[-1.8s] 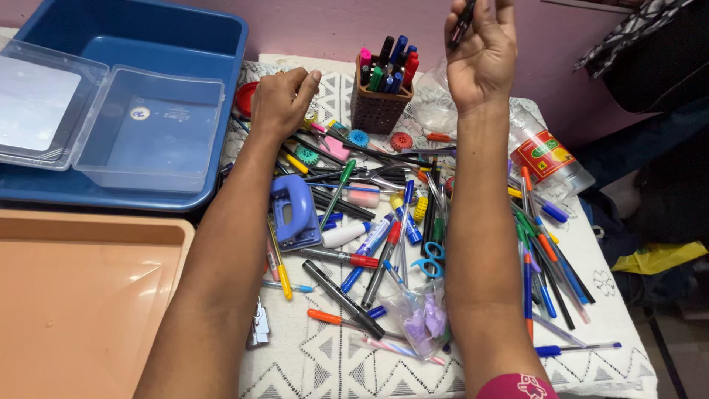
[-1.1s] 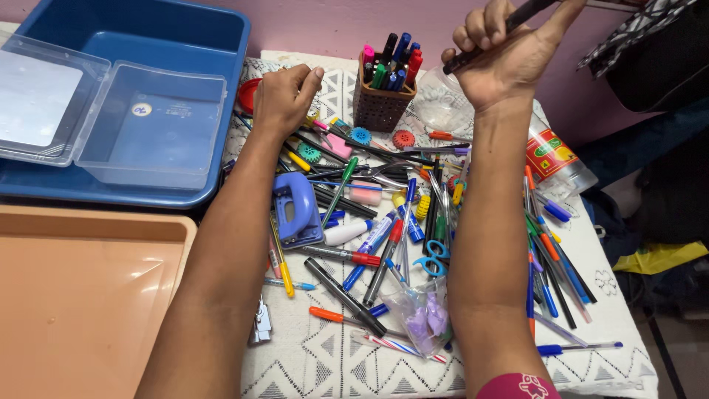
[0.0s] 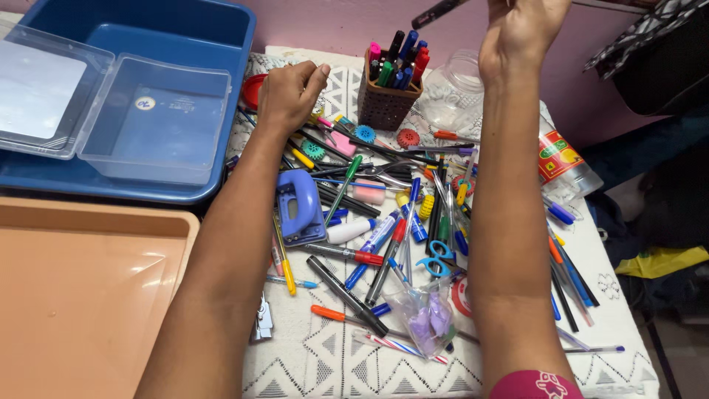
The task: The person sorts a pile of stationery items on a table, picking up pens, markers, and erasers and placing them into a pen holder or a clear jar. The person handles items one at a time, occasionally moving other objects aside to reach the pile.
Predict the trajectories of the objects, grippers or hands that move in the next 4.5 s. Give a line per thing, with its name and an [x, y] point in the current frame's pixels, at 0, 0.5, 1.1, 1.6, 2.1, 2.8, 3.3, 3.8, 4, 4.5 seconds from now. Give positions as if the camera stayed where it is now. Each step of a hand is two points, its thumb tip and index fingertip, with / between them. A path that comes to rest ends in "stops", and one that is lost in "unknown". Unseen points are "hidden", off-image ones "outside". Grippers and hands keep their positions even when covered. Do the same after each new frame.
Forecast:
black marker: [440, 11] [420, 21] [397, 38] [391, 51] [395, 43] stops
right hand: outside outside [400, 11]/[409, 10] [389, 30]/[402, 35] outside/[582, 20] [492, 212]/[497, 194] [470, 182]/[462, 171] [536, 207]/[541, 185] [516, 211]/[516, 185] [476, 169]/[468, 149]

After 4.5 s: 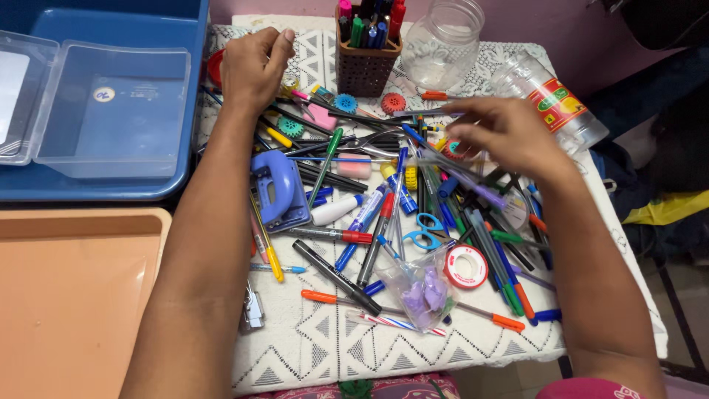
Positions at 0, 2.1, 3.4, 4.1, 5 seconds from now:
white marker with blue cap: hidden outside outside [359, 12] hidden
left hand: [290, 30]/[287, 49] [284, 34]/[281, 55] [284, 35]/[280, 57] [291, 41]/[286, 57] [337, 171]/[348, 145]
right hand: [458, 134]/[448, 115] outside outside outside [501, 152]/[495, 134]

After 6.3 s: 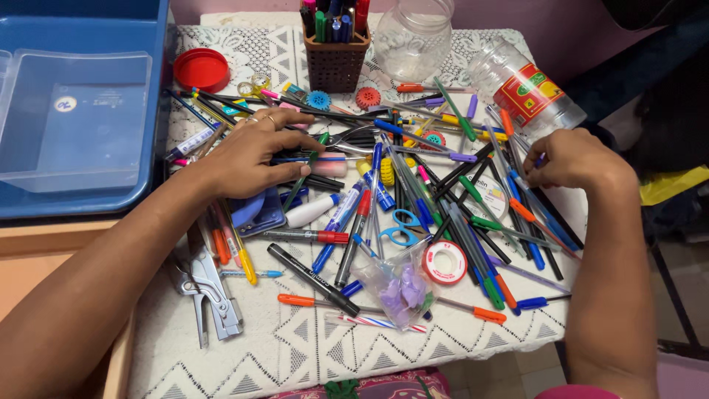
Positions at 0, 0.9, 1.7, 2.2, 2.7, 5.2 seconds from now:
blue-capped ballpoint pen: [545, 213] [545, 213] [525, 201] [545, 134] [506, 108] outside
left hand: [304, 175]/[318, 147] [306, 174]/[317, 149] [306, 175]/[317, 150] [306, 174]/[316, 150] [306, 173]/[316, 148] outside
right hand: [534, 183]/[533, 171] [520, 186]/[522, 168] [518, 173]/[518, 150] [568, 110]/[573, 87] [548, 93]/[561, 80] [512, 105]/[518, 91]

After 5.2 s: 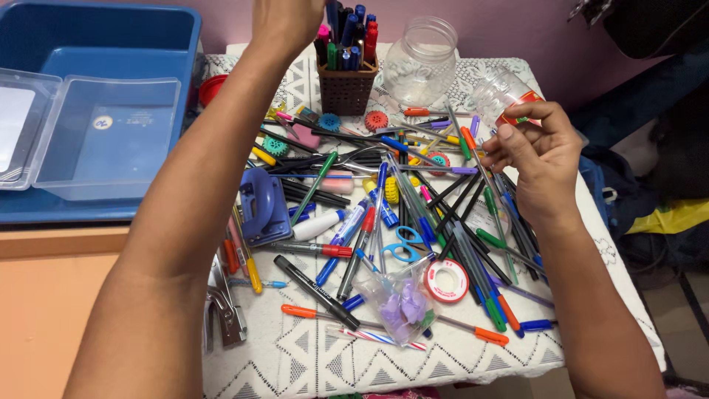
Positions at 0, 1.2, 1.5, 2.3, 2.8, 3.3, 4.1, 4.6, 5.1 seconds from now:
small blue-handled scissors: [405, 245] [405, 245] [405, 245] [405, 245] [405, 245] [405, 245] [396, 246] [381, 259] [372, 267]
blue glue stick with yellow cap: [381, 204] [381, 204] [381, 204] [381, 204] [381, 204] [381, 204] [358, 190] [351, 193] [351, 193]
left hand: outside [323, 169]/[330, 158] [318, 162]/[326, 149] [317, 167]/[328, 147] [316, 168]/[325, 149] [314, 173]/[326, 153] [318, 174]/[327, 155] stops
right hand: [504, 126]/[511, 112] [429, 192]/[432, 174] [407, 216]/[417, 192] [393, 208]/[384, 186] [417, 209]/[401, 205] [436, 202]/[423, 204] [419, 233]/[405, 217] [399, 247]/[406, 192] [388, 254]/[404, 201]

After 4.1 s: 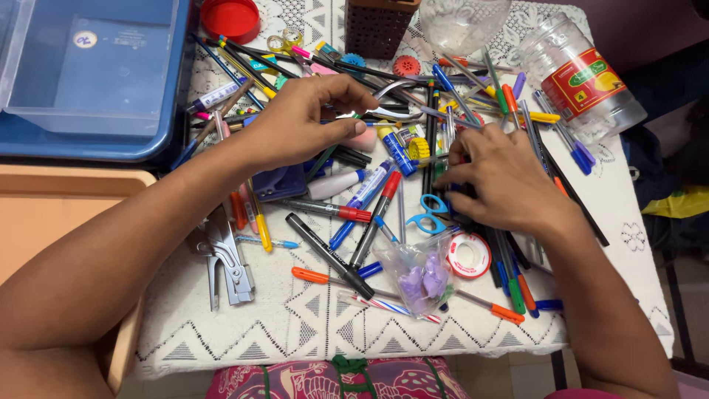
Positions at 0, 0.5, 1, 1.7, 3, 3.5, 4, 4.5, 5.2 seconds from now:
black marker with green cap: [439, 181] [439, 181] [439, 181] [439, 181] [439, 181] [439, 181] [439, 181] [439, 181] [428, 205]
small blue-handled scissors: [430, 215] [414, 228] [404, 234] stops
left hand: [360, 127]/[372, 105] [361, 128]/[371, 108] [359, 129]/[370, 111] [362, 129]/[371, 111] [371, 136]/[374, 118] stops
right hand: [455, 204]/[442, 185] [433, 216]/[446, 158] [420, 223]/[441, 167] [446, 213]/[436, 175] [414, 216]/[426, 186] [416, 217]/[421, 186] [414, 215]/[417, 175] [452, 187]/[452, 165] [415, 218]/[437, 191]

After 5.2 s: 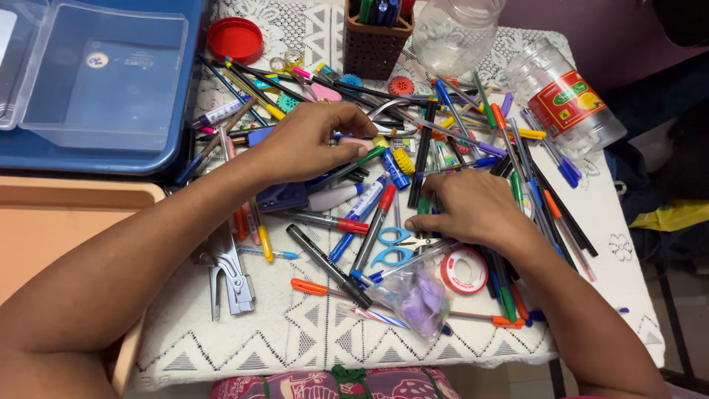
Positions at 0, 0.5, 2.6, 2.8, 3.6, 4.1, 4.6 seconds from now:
black marker with green cap: [423, 213] [448, 197] hidden outside outside hidden hidden
left hand: [364, 150]/[368, 132] [367, 151]/[370, 133] [353, 128]/[362, 111] [354, 126]/[362, 109] [356, 121]/[361, 103] [354, 94]/[358, 100] [355, 94]/[360, 101]
right hand: [412, 226]/[433, 200] [469, 158]/[466, 145] unknown

